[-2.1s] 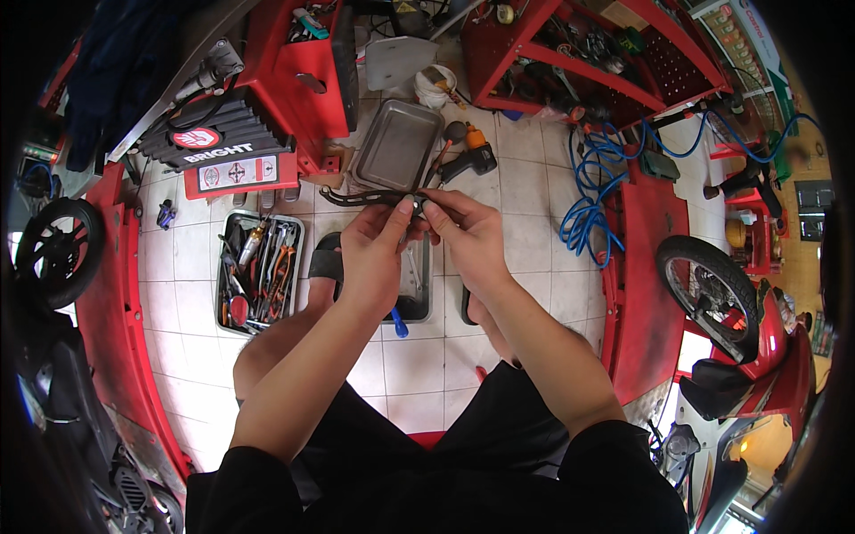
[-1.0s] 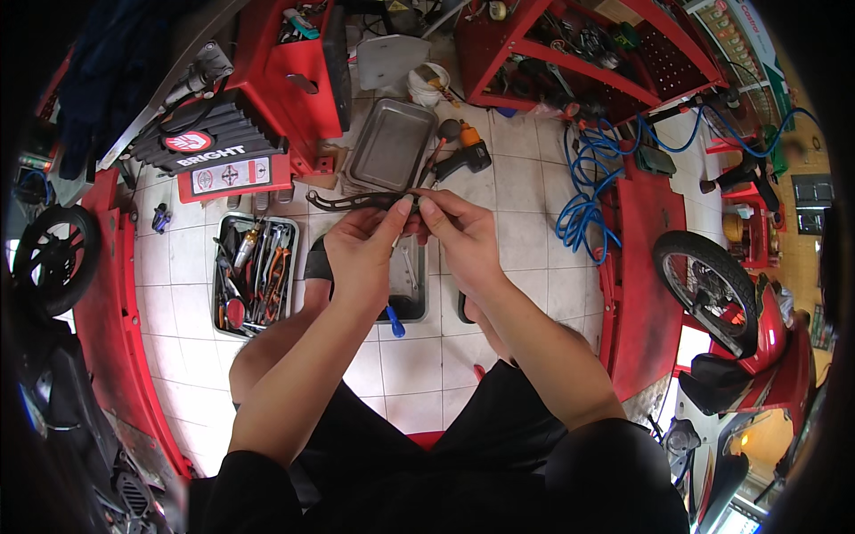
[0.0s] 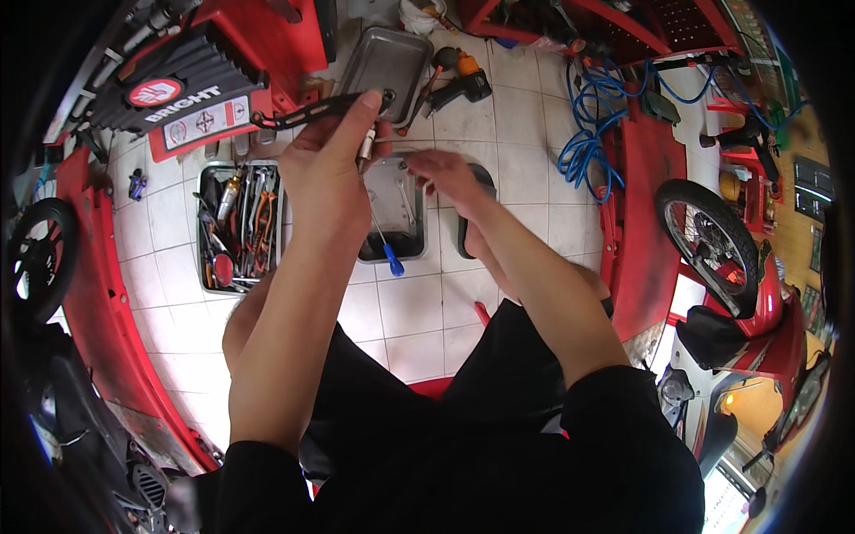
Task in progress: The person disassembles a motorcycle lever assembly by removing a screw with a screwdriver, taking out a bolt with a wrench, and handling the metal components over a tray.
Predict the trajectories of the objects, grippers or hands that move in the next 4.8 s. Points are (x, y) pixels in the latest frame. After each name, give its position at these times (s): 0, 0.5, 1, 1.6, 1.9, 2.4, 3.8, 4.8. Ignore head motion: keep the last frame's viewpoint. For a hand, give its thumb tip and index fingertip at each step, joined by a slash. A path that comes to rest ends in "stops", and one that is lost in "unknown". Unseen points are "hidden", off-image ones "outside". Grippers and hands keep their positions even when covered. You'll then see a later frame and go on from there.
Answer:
black motorcycle lever assembly: (334, 105) (313, 106) (336, 111) (323, 111) (314, 114) (344, 116) (381, 285) (394, 248)
left hand: (373, 100)/(365, 103) (338, 96)/(338, 98) (355, 104)/(358, 103) (334, 106)/(340, 100) (314, 111)/(330, 98) (348, 112)/(357, 105) (418, 289)/(409, 279) (425, 268)/(406, 238)
right hand: (416, 171)/(409, 170) (414, 230)/(416, 229) (411, 227)/(410, 227) (402, 230)/(405, 227) (379, 223)/(383, 217) (375, 222)/(379, 217) (462, 302)/(456, 290) (439, 270)/(441, 249)

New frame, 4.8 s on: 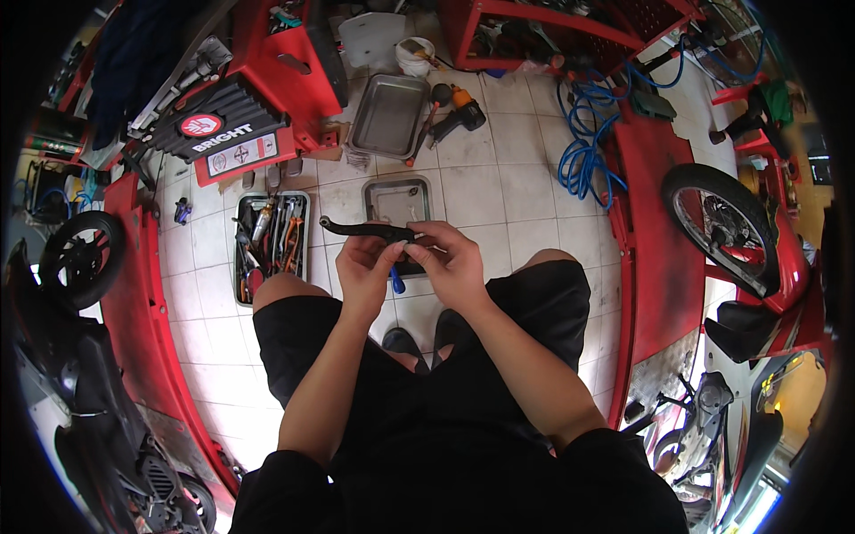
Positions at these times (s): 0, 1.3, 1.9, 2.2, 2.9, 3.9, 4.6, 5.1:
black motorcycle lever assembly: (374, 231) (378, 234) (307, 239) (310, 256) (294, 261) (316, 253) (323, 263) (348, 243)
left hand: (401, 248)/(386, 226) (404, 240)/(403, 241) (306, 237)/(316, 234) (292, 259)/(312, 252) (295, 267)/(313, 262) (318, 257)/(338, 256) (327, 264)/(344, 264) (357, 246)/(366, 240)
right hand: (412, 248)/(413, 230) (420, 240)/(418, 234) (419, 221)/(416, 226) (409, 249)/(415, 246) (379, 253)/(389, 233) (400, 249)/(399, 239) (401, 257)/(402, 254) (406, 230)/(405, 231)

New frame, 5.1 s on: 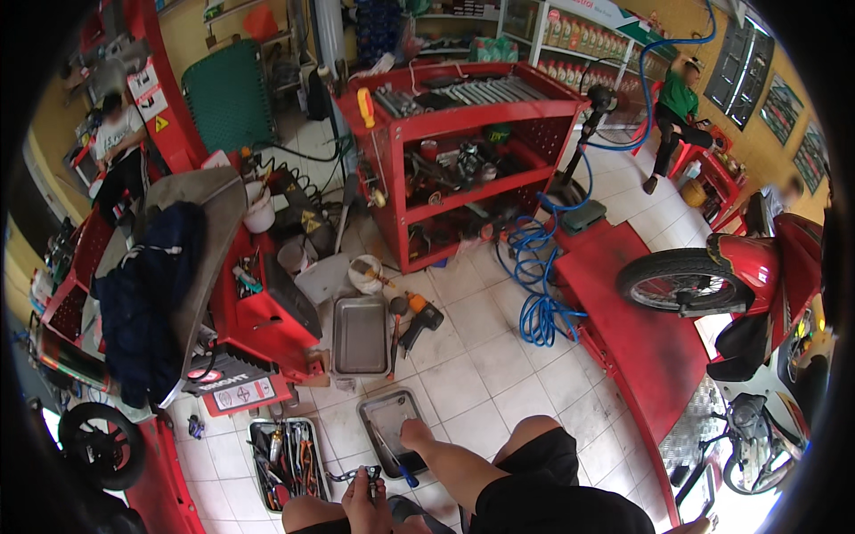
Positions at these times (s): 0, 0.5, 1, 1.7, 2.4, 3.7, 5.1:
black motorcycle lever assembly: (355, 474) (365, 471) (355, 438) (360, 429) (359, 431) (342, 435) (351, 429)
left hand: (364, 476)/(370, 468) (371, 469)/(377, 470) (358, 435)/(363, 437) (374, 430)/(379, 429) (382, 438)/(377, 427) (369, 443)/(356, 428) (359, 434)/(355, 424)
right hand: (405, 433)/(404, 434) (388, 428)/(382, 425) (385, 413)/(379, 406) (395, 420)/(388, 413) (395, 431)/(388, 425) (377, 449)/(375, 444) (379, 436)/(381, 426)

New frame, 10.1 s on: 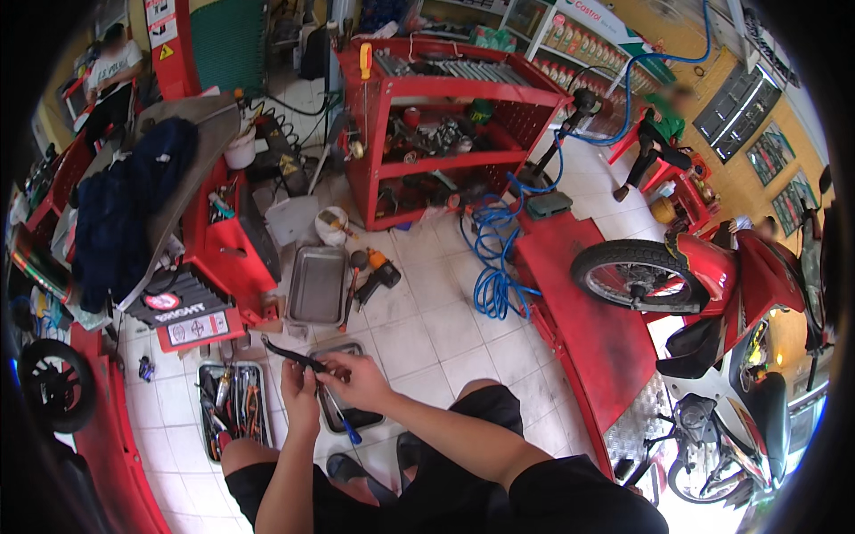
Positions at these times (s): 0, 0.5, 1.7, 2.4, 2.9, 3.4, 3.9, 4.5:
black motorcycle lever assembly: (299, 359) (270, 354) (272, 368) (260, 367) (266, 378) (268, 383) (260, 377) (289, 370)
left hand: (309, 368)/(303, 356) (282, 362)/(276, 355) (281, 371)/(280, 367) (268, 373)/(270, 366) (271, 385)/(276, 374) (275, 391)/(277, 381) (264, 384)/(267, 374) (284, 381)/(294, 370)
right hand: (323, 375)/(323, 360) (328, 363)/(327, 345) (350, 341)/(348, 334) (370, 376)/(368, 371) (359, 367)/(359, 366) (362, 381)/(360, 378) (341, 384)/(339, 382) (343, 374)/(343, 369)

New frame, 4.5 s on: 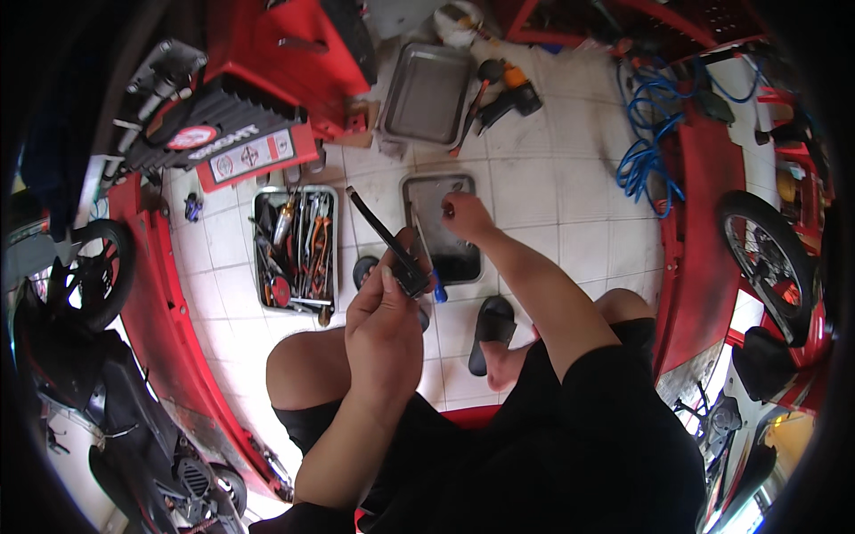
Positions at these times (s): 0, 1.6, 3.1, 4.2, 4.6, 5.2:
black motorcycle lever assembly: (393, 246) (443, 323) (441, 338) (462, 315) (447, 297) (471, 299)
left hand: (385, 271)/(399, 242) (482, 385)/(411, 298) (471, 403)/(404, 309) (486, 403)/(424, 292) (429, 373)/(419, 256) (456, 380)/(455, 265)
right hand: (445, 215)/(445, 208) (473, 367)/(473, 361) (479, 367)/(476, 370) (483, 358)/(486, 350) (480, 348)/(488, 338) (493, 354)/(504, 338)

